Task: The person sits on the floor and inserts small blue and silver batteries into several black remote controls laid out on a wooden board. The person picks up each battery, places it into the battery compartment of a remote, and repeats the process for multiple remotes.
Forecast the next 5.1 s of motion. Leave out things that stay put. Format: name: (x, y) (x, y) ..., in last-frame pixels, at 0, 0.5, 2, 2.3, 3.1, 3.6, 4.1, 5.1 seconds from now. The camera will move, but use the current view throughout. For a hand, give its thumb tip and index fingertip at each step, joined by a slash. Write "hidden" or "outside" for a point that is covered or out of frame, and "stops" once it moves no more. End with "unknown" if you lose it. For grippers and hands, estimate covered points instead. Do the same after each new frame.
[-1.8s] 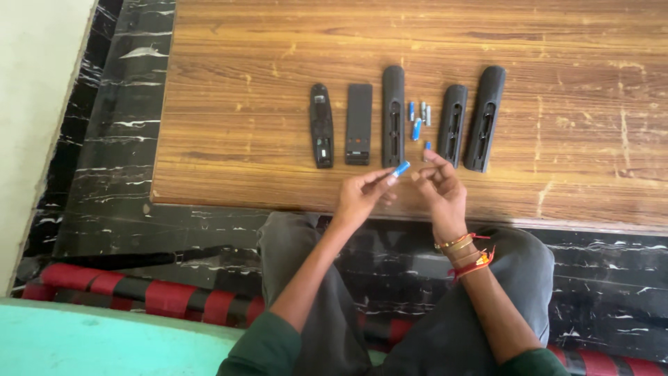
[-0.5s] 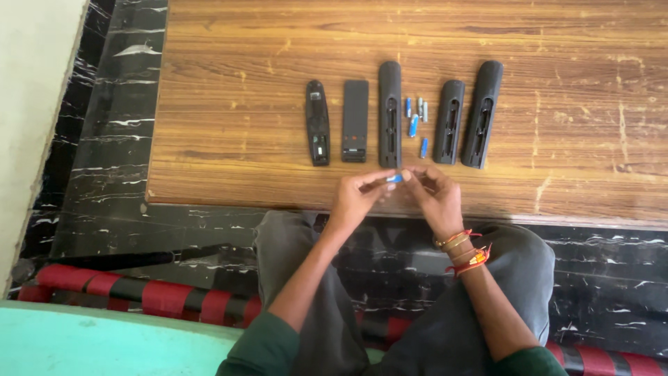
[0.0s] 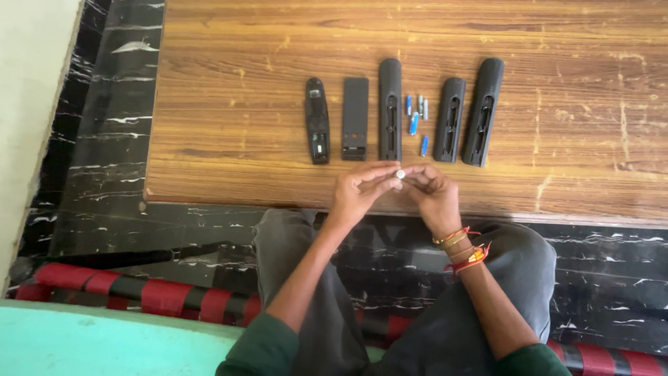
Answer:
curved glossy black remote: (317, 120) (317, 120) (317, 120) (317, 120) (317, 120) (317, 120) (317, 120) (341, 124)
left hand: (395, 181)/(397, 166) (395, 182)/(395, 163) (387, 173)/(390, 160) (387, 173)/(391, 157) (391, 178)/(392, 161) (391, 177)/(391, 163) (371, 164)/(363, 153) (355, 157)/(330, 138)
right hand: (403, 186)/(402, 172) (403, 186)/(401, 172) (398, 186)/(402, 165) (401, 182)/(406, 165) (402, 183)/(403, 169) (401, 183)/(401, 169) (413, 172)/(411, 158) (417, 169)/(416, 154)

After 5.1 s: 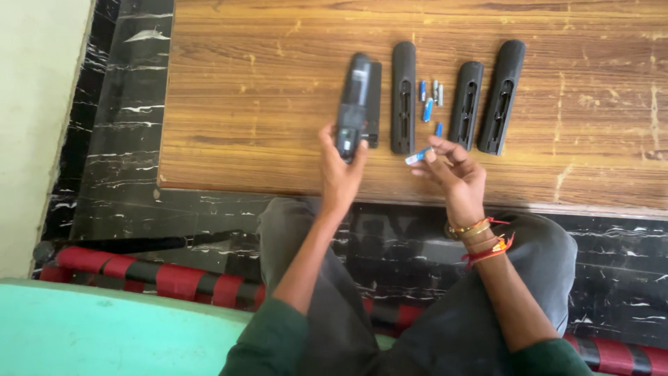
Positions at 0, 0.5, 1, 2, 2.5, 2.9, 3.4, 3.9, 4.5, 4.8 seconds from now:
curved glossy black remote: (353, 107) (395, 130) (398, 123) (406, 123) (406, 127) (407, 129) (407, 132) (403, 129) (399, 130) (389, 122)
blue and silver battery: (419, 157) (414, 161) (418, 185) (411, 187) (416, 163) (412, 166) (409, 168) (406, 164) (395, 158) (390, 155)
left hand: (367, 141)/(341, 121) (371, 146)/(390, 135) (379, 147)/(391, 127) (388, 150)/(398, 131) (391, 151)/(397, 133) (393, 151)/(403, 136) (394, 153)/(402, 138) (389, 153)/(394, 137) (384, 150)/(397, 136) (371, 140)/(386, 127)
right hand: (432, 155)/(431, 139) (426, 160)/(426, 147) (426, 170)/(419, 160) (416, 179)/(408, 162) (426, 161)/(428, 147) (419, 164)/(420, 149) (416, 165)/(417, 150) (405, 175)/(411, 150) (384, 194)/(405, 148) (388, 190)/(414, 138)

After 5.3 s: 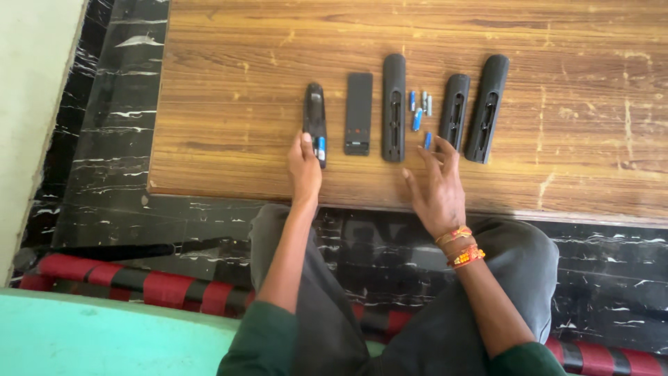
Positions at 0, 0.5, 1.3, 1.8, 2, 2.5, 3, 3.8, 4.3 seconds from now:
curved glossy black remote: (315, 125) (323, 127) (327, 118) stops
blue and silver battery: (416, 120) (416, 120) (416, 120) (416, 120) (416, 120) (416, 120) (416, 120) (425, 123) (396, 151)
left hand: (307, 135)/(316, 140) (313, 143)/(309, 127) (336, 147)/(312, 118) (338, 145)/(312, 117) (341, 152)/(308, 119) (339, 157)/(308, 123) (333, 141)/(320, 129) (334, 137)/(310, 120) (391, 153)/(392, 134)
right hand: (404, 173)/(420, 148) (411, 169)/(421, 148) (512, 131)/(512, 119) (445, 137)/(452, 121) (428, 144)/(434, 124) (438, 130)/(437, 117) (419, 122)/(430, 96) (419, 139)/(432, 105) (403, 167)/(396, 138)

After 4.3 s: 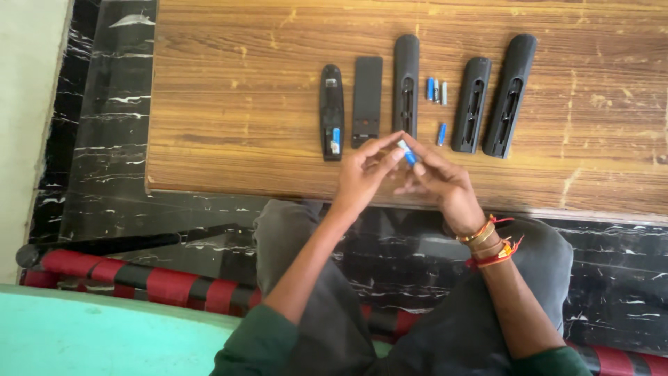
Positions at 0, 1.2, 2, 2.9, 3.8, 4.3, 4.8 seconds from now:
left hand: (401, 155)/(403, 133) (399, 162)/(402, 140) (399, 160)/(400, 140) (402, 160)/(401, 145) (398, 158)/(402, 142) (397, 156)/(399, 142) (337, 139)/(342, 114)
right hand: (415, 172)/(407, 138) (428, 151)/(428, 134) (421, 161)/(422, 145) (415, 166)/(417, 150) (419, 159)/(423, 139) (418, 160)/(419, 144) (415, 161)/(416, 145)

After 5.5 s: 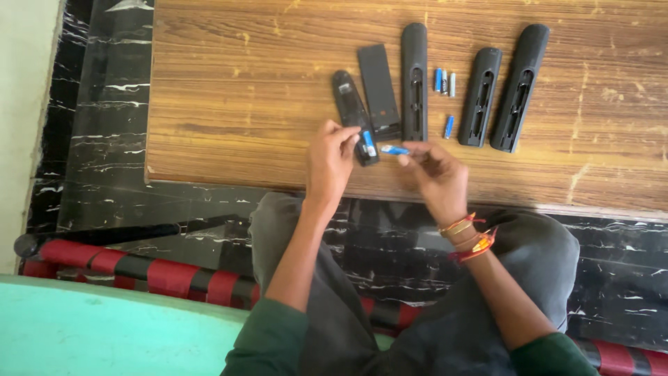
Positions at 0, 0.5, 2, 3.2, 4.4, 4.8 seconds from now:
blue and silver battery: (396, 150) (371, 154) (360, 148) stops
left hand: (356, 136)/(358, 128) (355, 141)/(360, 131) (367, 160)/(360, 132) (360, 145)/(348, 124) (375, 146)/(349, 128) (372, 149)/(351, 130)
right hand: (402, 158)/(406, 144) (372, 170)/(380, 158) (374, 169)/(375, 149) (369, 170)/(378, 151) (373, 170)/(382, 158) (372, 171)/(382, 155)

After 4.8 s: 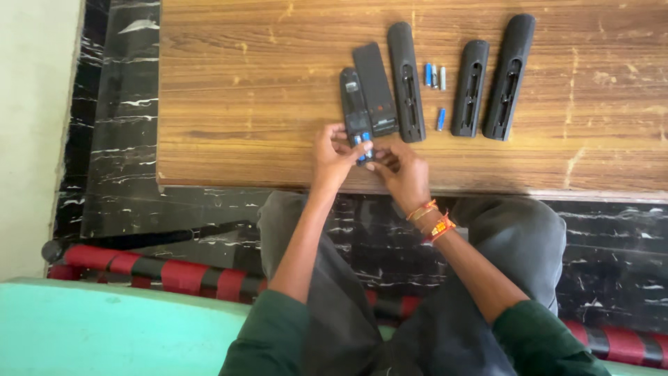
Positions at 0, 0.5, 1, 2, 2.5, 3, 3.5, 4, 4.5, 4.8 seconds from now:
curved glossy black remote: (356, 115) (356, 117) (355, 117) (347, 113) (335, 108) (332, 106) (334, 99) stops
blue and silver battery: (367, 144) (367, 145) (366, 146) (353, 141) (340, 135) (340, 134) (341, 128) stops
blue and silver battery: (359, 148) (359, 150) (359, 149) (345, 143) (333, 137) (333, 136) (334, 131) stops
slim blue battery: (428, 74) (428, 74) (428, 74) (428, 74) (428, 74) (428, 74) (428, 74) (425, 80) (415, 88) (415, 101)
left hand: (369, 146)/(348, 129) (358, 153)/(347, 128) (357, 155)/(346, 128) (354, 160)/(337, 128) (340, 156)/(332, 127) (360, 152)/(333, 115) (401, 147)/(383, 86) (415, 146)/(396, 87) (399, 97)/(404, 88) (407, 105)/(412, 99)
right hand: (369, 167)/(378, 152) (367, 153)/(374, 148) (370, 152)/(375, 147) (367, 174)/(359, 142) (370, 185)/(348, 141) (431, 141)/(434, 134) (441, 99)/(444, 61) (429, 88)/(420, 58) (413, 107)/(454, 47) (411, 116)/(437, 62)

